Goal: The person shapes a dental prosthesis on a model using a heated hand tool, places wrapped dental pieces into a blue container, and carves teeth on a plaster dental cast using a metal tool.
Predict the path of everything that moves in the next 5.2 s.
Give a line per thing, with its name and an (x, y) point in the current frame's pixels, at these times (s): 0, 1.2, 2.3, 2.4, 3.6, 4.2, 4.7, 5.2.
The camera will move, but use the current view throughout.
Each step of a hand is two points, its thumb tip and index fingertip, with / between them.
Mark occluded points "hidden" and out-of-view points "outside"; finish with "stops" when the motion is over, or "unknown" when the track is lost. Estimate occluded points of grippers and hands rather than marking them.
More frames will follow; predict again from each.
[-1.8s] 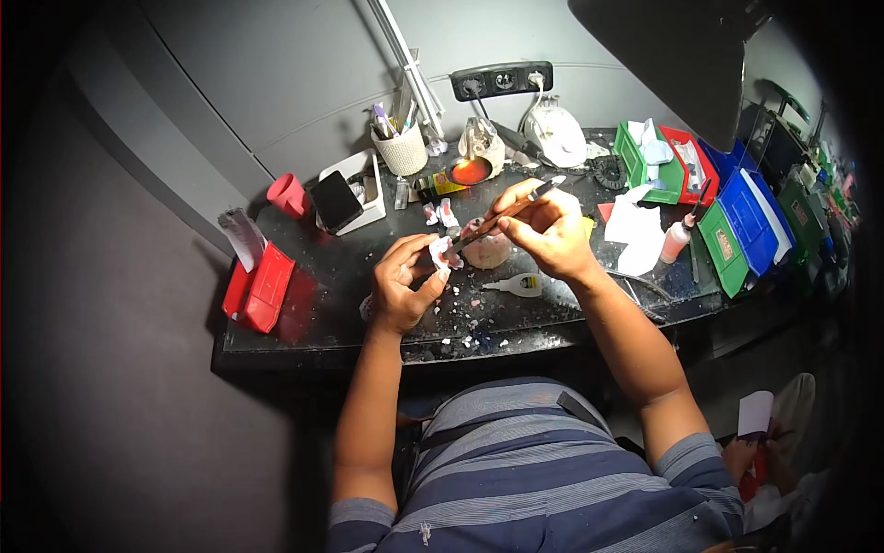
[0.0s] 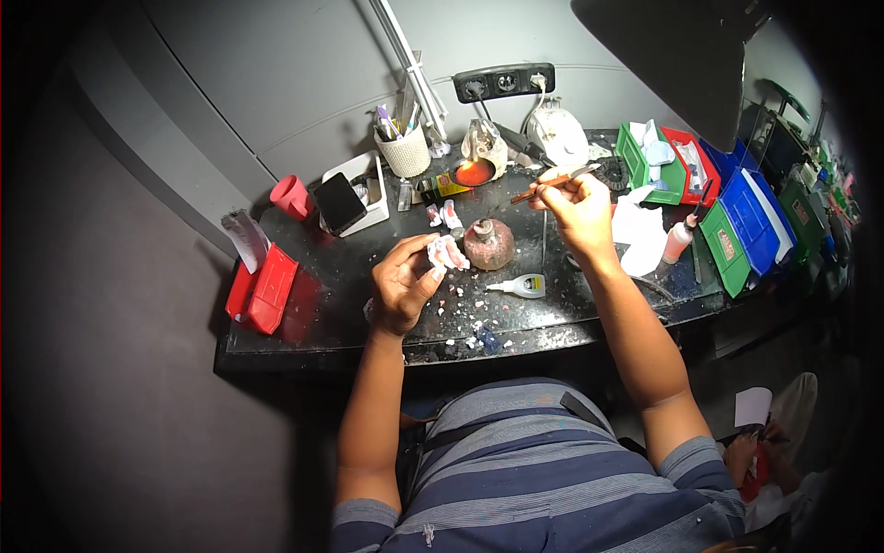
white plaster dental model with pink wax: (447, 254) (490, 306) (437, 252) (436, 252) (445, 254) (446, 273) (439, 271) (432, 261)
wax knife with brown handle: hidden (551, 184) (518, 214) (518, 214) (531, 202) (504, 220) (522, 207) (546, 187)
left hand: (437, 268)/(438, 233) (493, 341)/(476, 278) (449, 272)/(422, 236) (449, 271)/(422, 237) (418, 262)/(422, 239) (411, 254)/(450, 258) (406, 250)/(443, 256) (405, 252)/(433, 243)

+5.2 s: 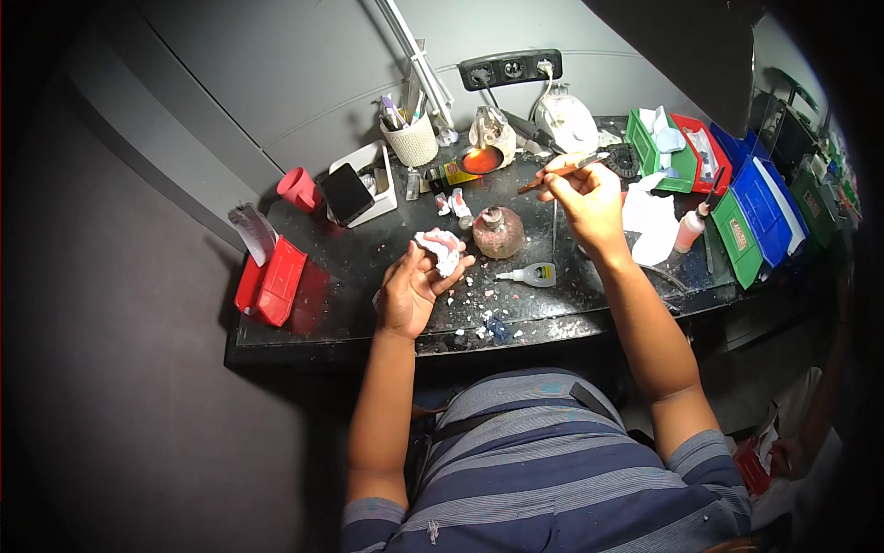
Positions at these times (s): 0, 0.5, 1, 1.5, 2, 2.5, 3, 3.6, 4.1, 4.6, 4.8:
white plaster dental model with pink wax: (441, 250) (443, 253) (445, 261) (444, 261) (440, 258) (440, 257) (437, 258) (432, 247) (411, 248) (420, 252) (422, 252)
wax knife with brown handle: (555, 174) (554, 175) (552, 178) (551, 178) (507, 234) (504, 239) (503, 237) (538, 225) (564, 216) stops
round glass spirit lamp: (497, 232) (497, 232) (497, 232) (497, 232) (497, 232) (497, 232) (497, 232) (497, 232) (483, 234) (471, 243) (471, 244)
left hand: (412, 241)/(441, 232) (421, 254)/(449, 247) (421, 258)/(450, 257) (418, 255)/(447, 256) (416, 253)/(442, 261) (415, 252)/(438, 267) (411, 249)/(432, 270) (440, 272)/(427, 228) (428, 270)/(398, 225) (437, 276)/(405, 225) (439, 276)/(405, 225)
right hand: (548, 172)/(547, 166) (549, 171)/(549, 164) (546, 175)/(547, 167) (545, 177)/(545, 171) (492, 241)/(492, 229) (491, 247)/(490, 231) (496, 235)/(497, 224) (515, 254)/(529, 205) (482, 261)/(490, 209) (473, 270)/(478, 213) (472, 272)/(477, 215)

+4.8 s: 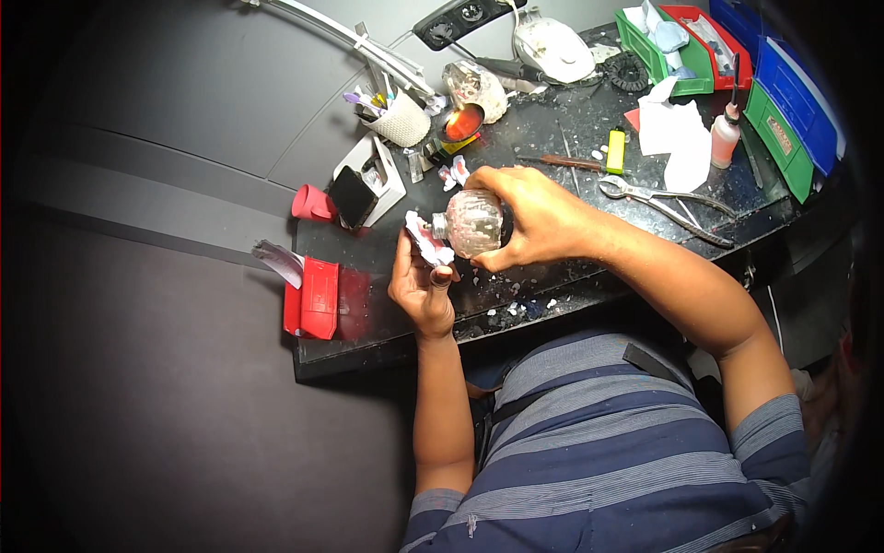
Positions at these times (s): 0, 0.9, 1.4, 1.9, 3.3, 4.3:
white plaster dental model with pink wax: (428, 241) (424, 239) (425, 246) (425, 250) (413, 235) (430, 199)
wax knife with brown handle: (561, 160) (561, 160) (561, 160) (561, 160) (561, 160) (520, 48)
round glass spirit lamp: (471, 221) (482, 213) (475, 231) (471, 239) (495, 194) (494, 190)
left hand: (447, 265)/(409, 215) (405, 263)/(419, 222) (394, 267)/(424, 237) (413, 281)/(419, 231) (407, 252)/(410, 216) (391, 181)/(446, 175)
right hand: (485, 249)/(473, 186) (496, 240)/(489, 180) (493, 254)/(486, 197) (492, 263)/(481, 206) (506, 212)/(507, 153) (525, 53)/(525, 42)

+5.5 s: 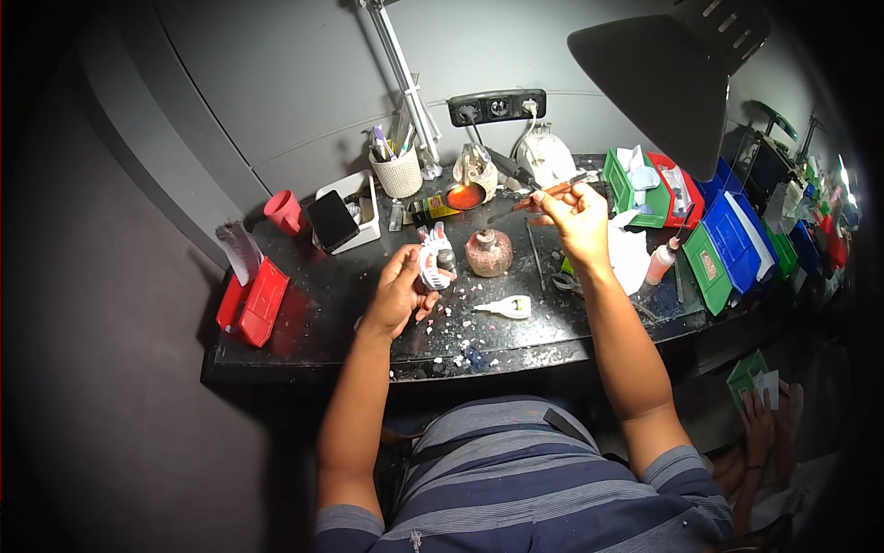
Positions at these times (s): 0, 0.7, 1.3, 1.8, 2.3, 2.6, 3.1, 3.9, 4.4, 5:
wax knife with brown handle: (544, 195) (497, 230) (491, 234) (488, 238) (524, 205) (520, 193) (530, 205) (487, 232) (520, 197) (520, 211)
left hand: (412, 246)/(432, 250) (426, 253)/(438, 259) (425, 252)/(440, 258) (423, 251)/(439, 261) (423, 249)/(435, 259) (427, 251)/(432, 252) stops
right hand: (539, 189)/(541, 187) (487, 238)/(489, 225) (484, 239)/(486, 227) (485, 240)/(486, 226) (519, 204)/(522, 196) (511, 193)/(513, 184) (520, 204)/(524, 201) (480, 230)/(488, 223) (514, 194)/(518, 188) (511, 215)/(510, 205)

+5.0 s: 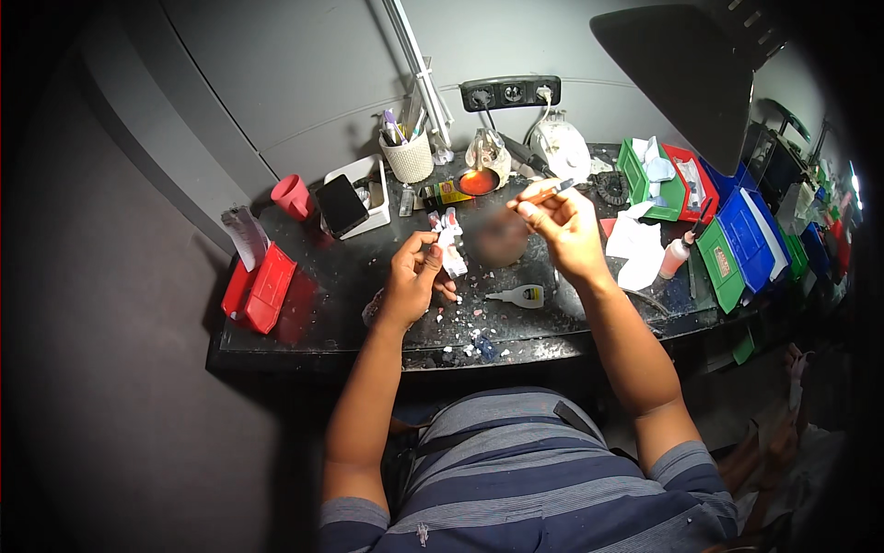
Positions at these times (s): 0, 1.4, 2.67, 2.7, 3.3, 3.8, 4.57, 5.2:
wax knife with brown handle: (536, 198) (503, 220) (537, 176) (537, 175) (555, 188) (508, 219) stops
right hand: (524, 202)/(523, 192) (502, 221)/(503, 212) (536, 174)/(536, 167) (533, 175)/(535, 168) (555, 179)/(556, 176) (514, 215)/(514, 202) (500, 220)/(502, 210) (500, 225)/(502, 216)

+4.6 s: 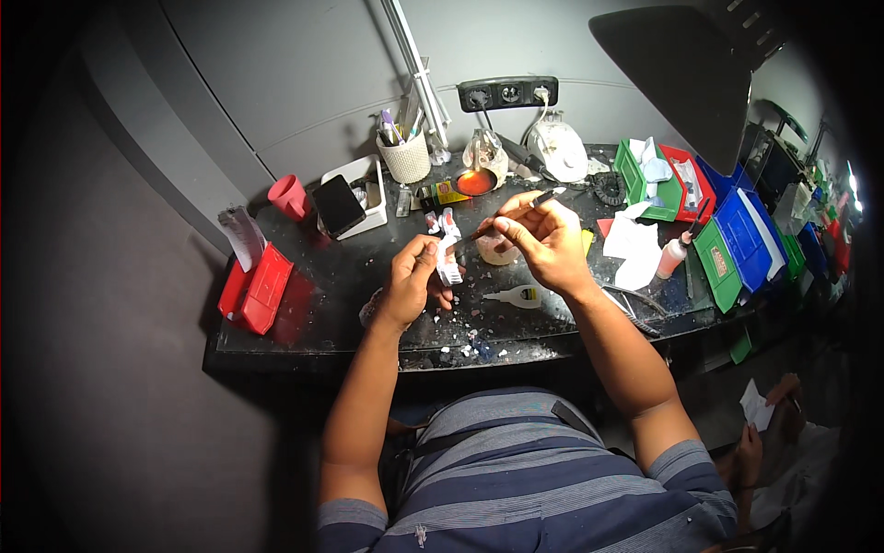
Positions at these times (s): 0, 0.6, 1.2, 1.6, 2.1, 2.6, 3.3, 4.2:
wax knife with brown handle: (503, 220) (505, 224) (536, 203) (542, 195) (535, 203) (544, 180) (552, 190) (505, 230)
right hand: (499, 220)/(501, 210) (498, 225)/(501, 216) (527, 203)/(529, 193) (535, 192)/(538, 185) (524, 203)/(528, 194) (540, 180)/(542, 173) (541, 184)/(544, 179) (491, 232)/(496, 225)

